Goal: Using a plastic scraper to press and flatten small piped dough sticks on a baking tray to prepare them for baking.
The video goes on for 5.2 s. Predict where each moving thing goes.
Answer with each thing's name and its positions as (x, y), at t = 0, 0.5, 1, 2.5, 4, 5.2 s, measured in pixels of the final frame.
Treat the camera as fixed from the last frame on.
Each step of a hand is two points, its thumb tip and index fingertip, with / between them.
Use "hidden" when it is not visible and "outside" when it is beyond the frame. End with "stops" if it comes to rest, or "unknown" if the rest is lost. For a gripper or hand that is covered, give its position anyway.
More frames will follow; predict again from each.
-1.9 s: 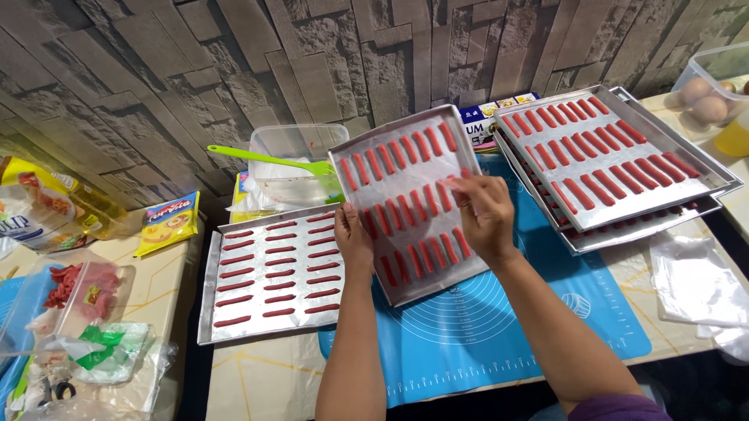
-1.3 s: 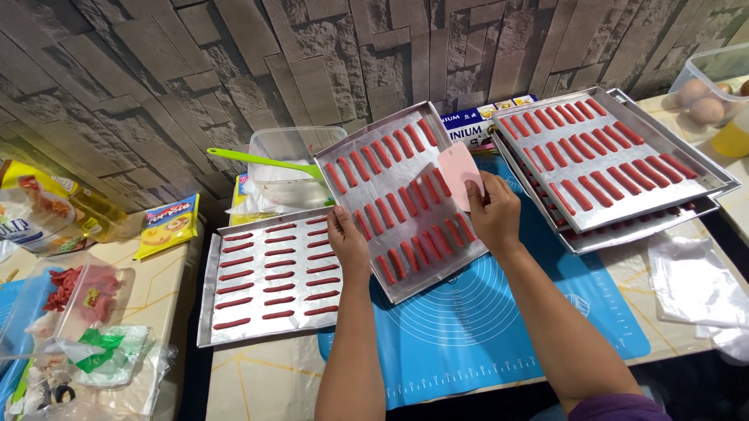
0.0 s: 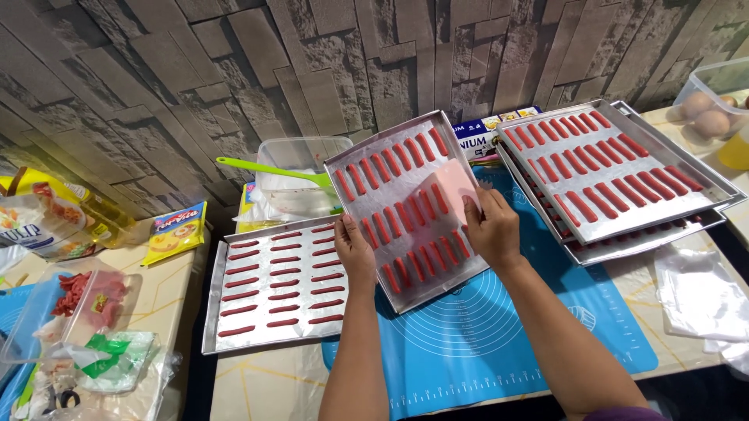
pink plastic scraper: (456, 189) (459, 187) (450, 193) (432, 204) (410, 216) (398, 227)
left hand: (349, 219)/(358, 212) (349, 217)/(359, 210) (352, 216)/(362, 212) (355, 217)/(368, 212) (354, 216)/(376, 212) (354, 218)/(372, 207)
right hand: (462, 197)/(467, 191) (465, 195)/(468, 191) (454, 202)/(459, 197) (433, 217)/(439, 210) (416, 233)/(419, 222) (401, 245)/(405, 230)

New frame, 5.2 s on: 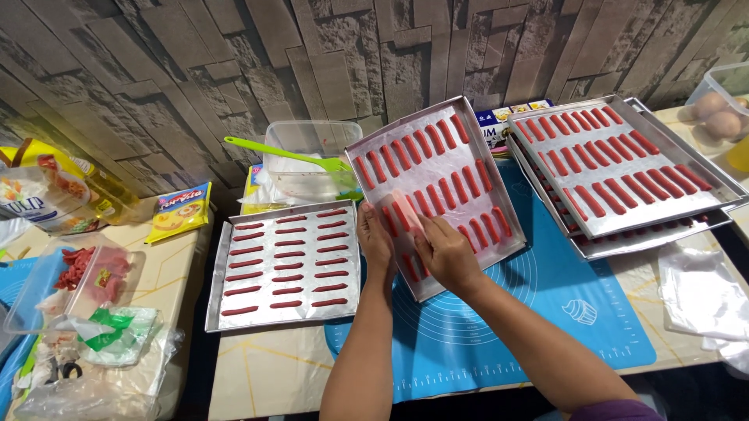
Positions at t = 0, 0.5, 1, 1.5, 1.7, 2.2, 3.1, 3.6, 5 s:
metal baking tray with red dough sticks: (435, 196) (436, 196) (436, 197) (421, 192) (401, 188) (402, 189) (398, 186) (397, 185) (405, 183)
pink plastic scraper: (407, 215) (404, 218) (403, 217) (425, 200) (453, 179) (473, 180) (468, 185) (475, 176) (455, 197)
left hand: (363, 204)/(381, 195) (364, 205)/(380, 192) (363, 206)/(379, 192) (356, 206)/(371, 201) (339, 203)/(362, 199) (341, 202)/(352, 197) (338, 206)/(337, 192) (337, 206)/(337, 193) (343, 205)/(342, 188)
right hand: (410, 233)/(414, 219) (408, 238)/(417, 222) (405, 238)/(414, 224) (425, 222)/(435, 215) (451, 197)/(459, 205) (483, 192)/(490, 186) (475, 198)/(486, 190) (477, 192)/(490, 182) (480, 194)/(466, 192)

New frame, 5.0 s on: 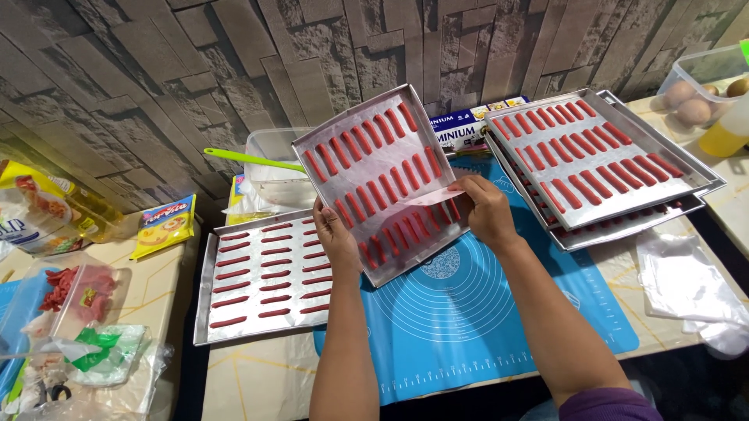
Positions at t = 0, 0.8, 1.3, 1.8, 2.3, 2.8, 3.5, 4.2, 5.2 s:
metal baking tray with red dough sticks: (385, 185) (384, 186) (374, 188) stops
pink plastic scraper: (435, 196) (446, 183) (454, 171) (436, 189) (440, 184) (431, 193) (427, 196) (427, 192) (416, 206)
right hand: (459, 192)/(446, 190) (461, 185)/(453, 184) (459, 185)/(463, 187) (444, 204)/(449, 194) (444, 200)/(452, 194) (438, 208)/(443, 198) (433, 209)/(438, 200) (430, 208)/(437, 208) (420, 216)/(424, 217)

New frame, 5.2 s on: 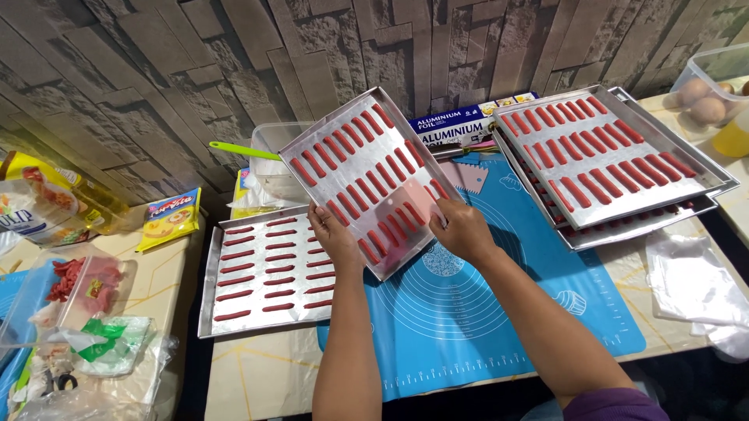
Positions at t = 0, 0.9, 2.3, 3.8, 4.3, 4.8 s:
pink plastic scraper: (423, 203) (415, 209) (409, 211) (406, 216) (405, 218) (400, 220)
right hand: (426, 214)/(430, 215) (423, 220)/(426, 216) (416, 222)/(420, 220) (411, 224)/(417, 226) (408, 227)/(415, 232) (403, 230)/(414, 241)

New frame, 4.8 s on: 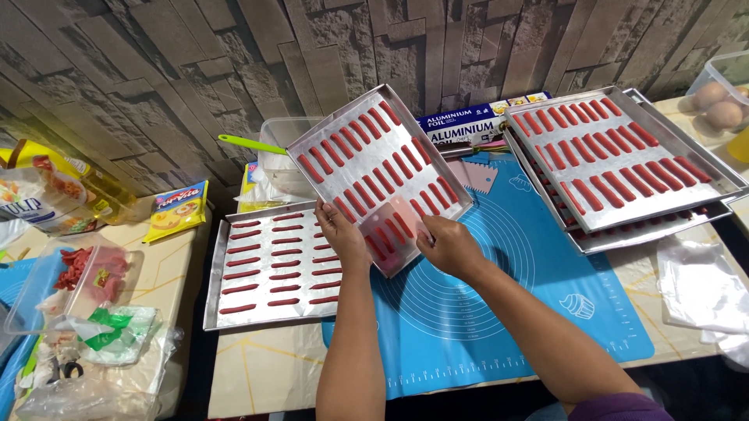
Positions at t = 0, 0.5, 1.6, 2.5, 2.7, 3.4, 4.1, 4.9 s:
pink plastic scraper: (408, 219) (414, 213) (404, 223) (400, 227) (399, 228) (396, 231) (388, 237) (386, 238)
right hand: (411, 229)/(421, 240) (417, 222)/(430, 234) (407, 233)/(417, 243) (401, 239)/(408, 239) (402, 238)/(407, 234) (399, 244)/(404, 236) (393, 251)/(397, 244) (391, 250)/(397, 252)

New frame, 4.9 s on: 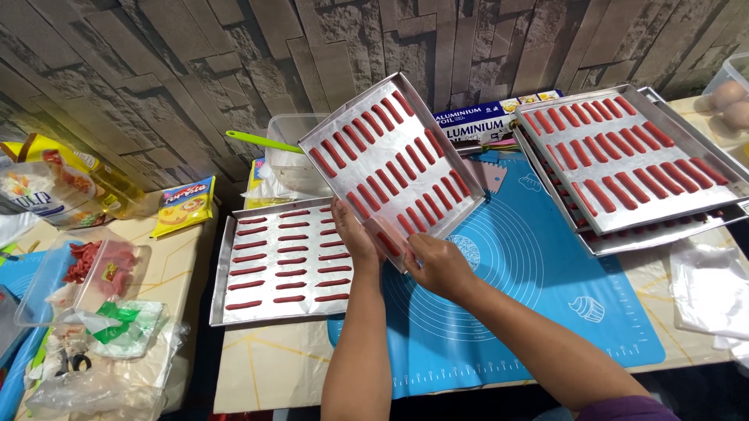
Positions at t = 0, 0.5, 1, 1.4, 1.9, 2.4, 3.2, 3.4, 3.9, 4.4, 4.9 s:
metal baking tray with red dough sticks: (393, 172) (390, 168) (390, 167) (387, 169) (413, 175) (427, 181) (363, 161) (357, 164) (395, 163) (405, 168) (422, 193)
pink plastic scraper: (393, 236) (391, 238) (390, 242) (420, 208) (505, 156) (491, 161) (499, 160) (466, 205) (455, 239) (455, 239) hidden
left hand: (333, 205)/(341, 189) (333, 207)/(340, 187) (333, 207)/(338, 188) (331, 202)/(339, 184) (345, 199)/(354, 181) (355, 199)/(368, 181) (306, 204)/(311, 192) (299, 199)/(306, 192) (328, 200)/(337, 189) (334, 197)/(345, 187) (342, 199)/(355, 189)
right hand: (398, 249)/(404, 251) (393, 251)/(399, 245) (394, 254)/(396, 245) (421, 221)/(432, 232) (502, 168)/(502, 184) (503, 172)/(504, 174) (508, 177)/(529, 155) (481, 205)/(484, 183) (467, 192)/(462, 180) (491, 181)/(474, 176) (498, 201)/(482, 196)

